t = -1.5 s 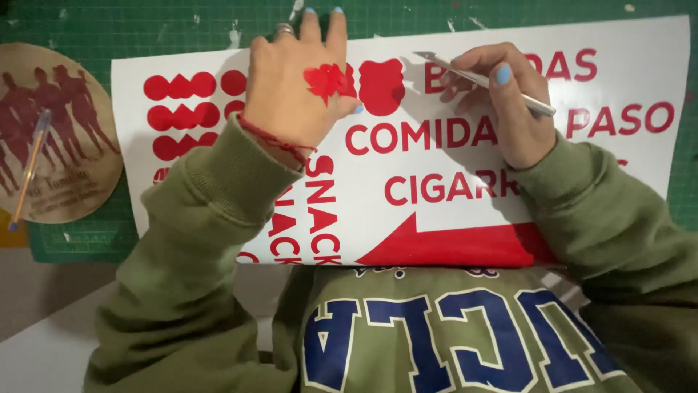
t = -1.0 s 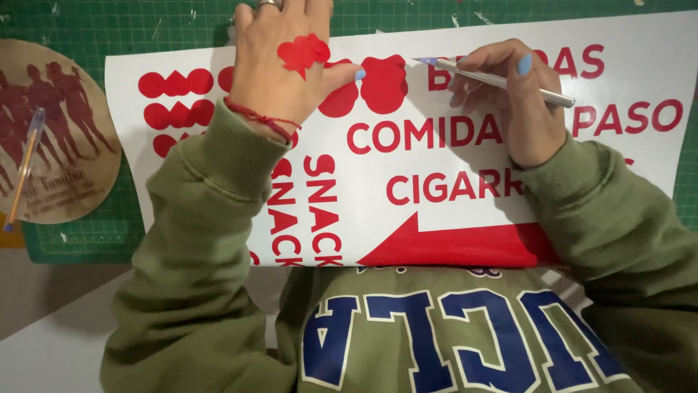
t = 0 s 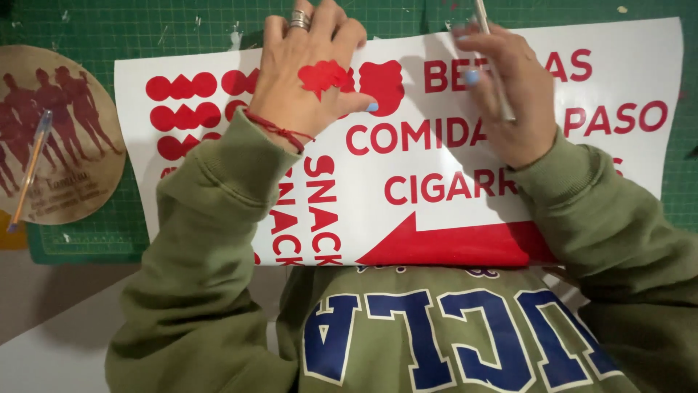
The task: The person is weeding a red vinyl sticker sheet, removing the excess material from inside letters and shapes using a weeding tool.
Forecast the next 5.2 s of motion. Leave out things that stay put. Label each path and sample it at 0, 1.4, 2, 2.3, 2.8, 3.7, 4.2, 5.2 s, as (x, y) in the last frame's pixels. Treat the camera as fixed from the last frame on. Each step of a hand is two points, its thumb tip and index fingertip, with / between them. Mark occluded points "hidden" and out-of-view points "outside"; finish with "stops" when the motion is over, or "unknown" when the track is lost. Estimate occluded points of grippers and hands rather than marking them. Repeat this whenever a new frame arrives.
silver craft knife: (493, 60) (445, 89) (449, 85) (449, 84) (459, 77) (505, 69) (504, 69) (501, 75)
clump of red vinyl scraps: (324, 77) (314, 30) (306, 47) (306, 47) (313, 59) (320, 55) stops
left hand: (378, 98)/(352, 47) (366, 53)/(381, 9) (363, 65)/(387, 7) (360, 64)/(392, 8) (369, 90)/(394, 11) (369, 81)/(392, 19) (368, 82)/(389, 21) (370, 81)/(388, 23)
right hand: (477, 63)/(464, 43) (401, 166)/(437, 88) (403, 150)/(437, 81) (403, 153)/(436, 82) (448, 92)/(446, 81) (511, 29)/(498, 68) (508, 26)/(491, 68) (506, 31)/(478, 77)

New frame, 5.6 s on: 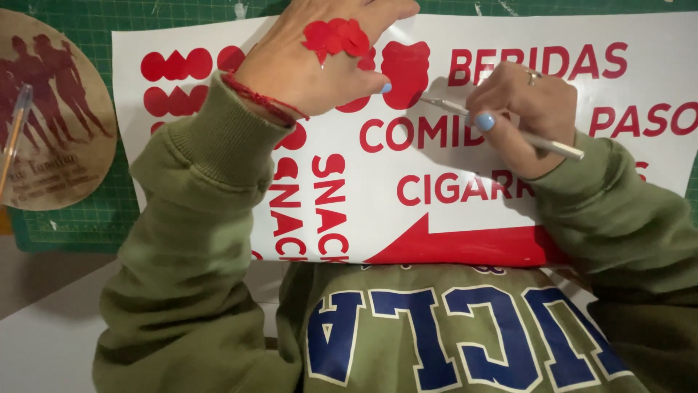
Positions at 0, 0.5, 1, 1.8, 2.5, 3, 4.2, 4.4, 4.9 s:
silver craft knife: (504, 128) (478, 144) (475, 144) (480, 134) (479, 139) (476, 139) (469, 145) (467, 135) (462, 131)
clump of red vinyl scraps: (335, 38) (336, 39) (368, 77) (366, 82) (351, 59) stops
small red vinyl cutout: (404, 94) (404, 94) (404, 94) (404, 94) (403, 84) (403, 81) stops
left hand: (382, 74)/(407, 9) (382, 80)/(399, 16) (393, 61)/(398, 64) (408, 91)/(397, 88) (390, 76)/(394, 83) (386, 73)/(388, 81) stops
right hand: (485, 109)/(481, 122) (462, 129)/(460, 129) (459, 124)/(458, 129) (461, 118)/(458, 120) (460, 126)/(456, 126) (457, 126)/(455, 126) (452, 134)/(449, 128) (452, 127)/(448, 123) (443, 133)/(438, 120)

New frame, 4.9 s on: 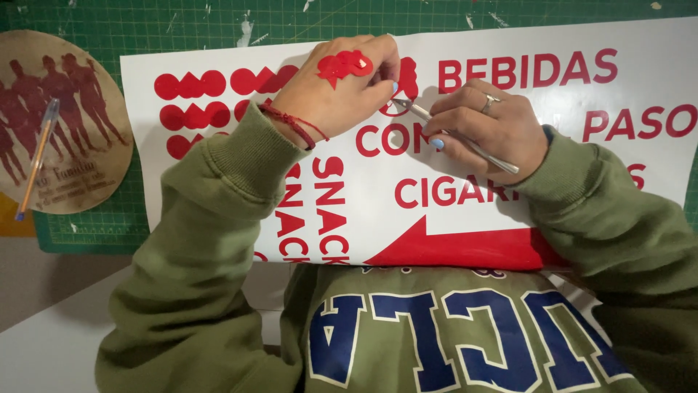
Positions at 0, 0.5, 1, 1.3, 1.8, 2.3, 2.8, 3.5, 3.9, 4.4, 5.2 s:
silver craft knife: (456, 135) (455, 135) (452, 138) (452, 137) (454, 133) (465, 116) (458, 128) (458, 126) (459, 123) (457, 132) (453, 134)
clump of red vinyl scraps: (345, 67) (346, 68) (346, 66) (345, 63) (340, 61) (349, 81) (345, 72) (342, 63) (341, 70) (345, 69) (341, 48)
left hand: (386, 79)/(384, 85) (387, 79)/(385, 85) (386, 76)/(386, 83) (387, 74)/(388, 83) (397, 89)/(390, 90) (387, 101)/(375, 101) (378, 87)/(370, 98) (378, 83)/(374, 97) (385, 105)/(376, 102) (377, 88)/(371, 99) (373, 79)/(370, 91)
right hand: (438, 137)/(433, 125) (438, 136)/(433, 128) (436, 136)/(432, 131) (437, 137)/(432, 131) (436, 137)/(429, 129) (445, 112)/(434, 111) (441, 126)/(433, 126) (440, 125)/(431, 121) (442, 121)/(430, 116) (438, 134)/(430, 127) (436, 136)/(429, 129)

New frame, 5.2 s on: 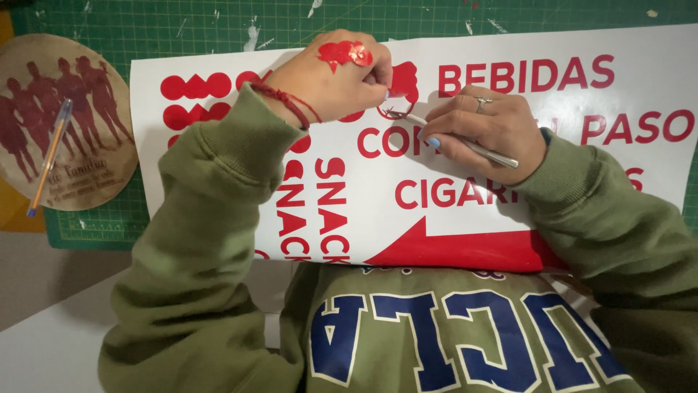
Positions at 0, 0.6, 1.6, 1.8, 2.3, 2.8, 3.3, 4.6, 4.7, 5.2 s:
silver craft knife: (453, 138) (464, 128) (454, 137) (450, 142) (450, 142) (450, 143) (516, 97) (481, 125) (492, 125) (460, 166)
clump of red vinyl scraps: (345, 53) (345, 45) (356, 59) (356, 57) (354, 54) (343, 44) (352, 61) (400, 119) (365, 106) (346, 145)
small red vinyl cutout: (394, 91) (398, 85) (399, 85) (398, 85) (396, 82) (398, 68) (423, 73) (404, 113) (365, 100) hidden
left hand: (375, 83)/(373, 95) (381, 75)/(382, 85) (384, 82)/(390, 87) (385, 80)/(388, 87) (383, 79)/(385, 85) (386, 70)/(390, 73) (420, 71)/(401, 74) (455, 126)/(470, 64) (424, 125)/(424, 29) (391, 143)/(399, 87)
right hand: (436, 139)/(429, 133) (450, 127)/(437, 124) (444, 134)/(436, 132) (433, 141)/(433, 134) (433, 140)/(433, 133) (434, 142)/(433, 135) (509, 100)/(474, 91) (451, 164)/(446, 117) (469, 142)/(460, 111) (433, 170)/(445, 151)

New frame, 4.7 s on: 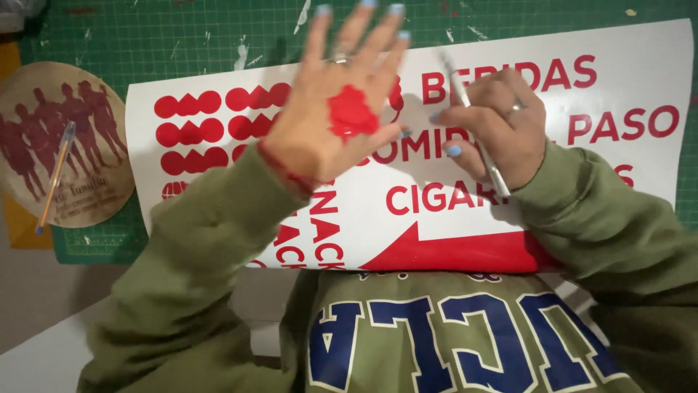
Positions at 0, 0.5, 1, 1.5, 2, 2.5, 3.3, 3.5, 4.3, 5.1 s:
silver craft knife: (474, 126) (448, 168) (453, 156) (453, 153) (449, 148) stops
clump of red vinyl scraps: (351, 112) (335, 151) (345, 162) (346, 161) (348, 125) (369, 96) (361, 83) (357, 76) (328, 61) (317, 62)
jagged red vinyl cutout: (393, 81) (393, 81) (393, 81) (393, 81) (393, 81) (400, 98) (399, 95) (397, 92) (388, 81) (379, 82)
left hand: (411, 129)/(405, 35) (379, 148)/(384, 92) (367, 143)/(395, 111) (361, 141)/(392, 111) (376, 112)/(375, 105) (374, 78)/(378, 96) (393, 91)/(387, 97) (392, 83)/(385, 94) (369, 71)/(366, 82) (359, 73)/(355, 81)
right hand: (452, 143)/(444, 113) (421, 172)/(433, 153) (446, 137)/(440, 138) (444, 135)/(440, 138) (435, 131)/(431, 132) stops

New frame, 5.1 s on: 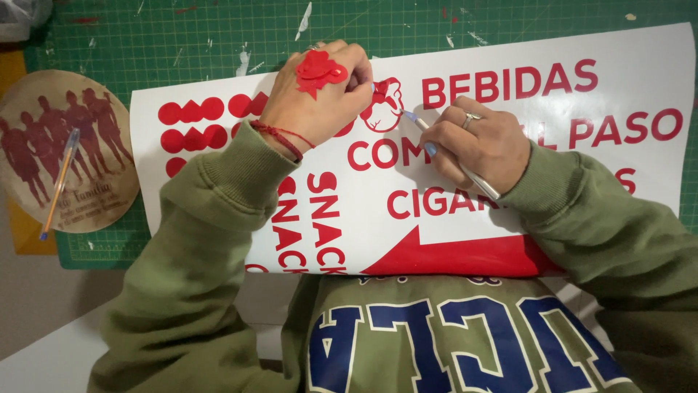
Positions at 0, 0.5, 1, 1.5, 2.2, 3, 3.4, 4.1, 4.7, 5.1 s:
silver craft knife: (449, 153) (450, 153) (436, 138) stops
clump of red vinyl scraps: (318, 72) (316, 74) (317, 74) (330, 75) (327, 70) (323, 65) (323, 64) (323, 65) (327, 63) (328, 61)
left hand: (360, 82)/(357, 90) (358, 86)/(355, 96) (359, 89)/(357, 96) (388, 86)/(369, 96) (368, 84)/(366, 95) (365, 77)/(364, 86) (365, 76)/(364, 86) (363, 76)/(363, 87) (363, 68)/(361, 78) (363, 66)/(362, 72)
right hand: (437, 139)/(430, 137) (438, 140)/(431, 138) (426, 138)/(417, 128) (426, 137)/(415, 126) (434, 129)/(422, 125) (434, 130)/(421, 124) stops

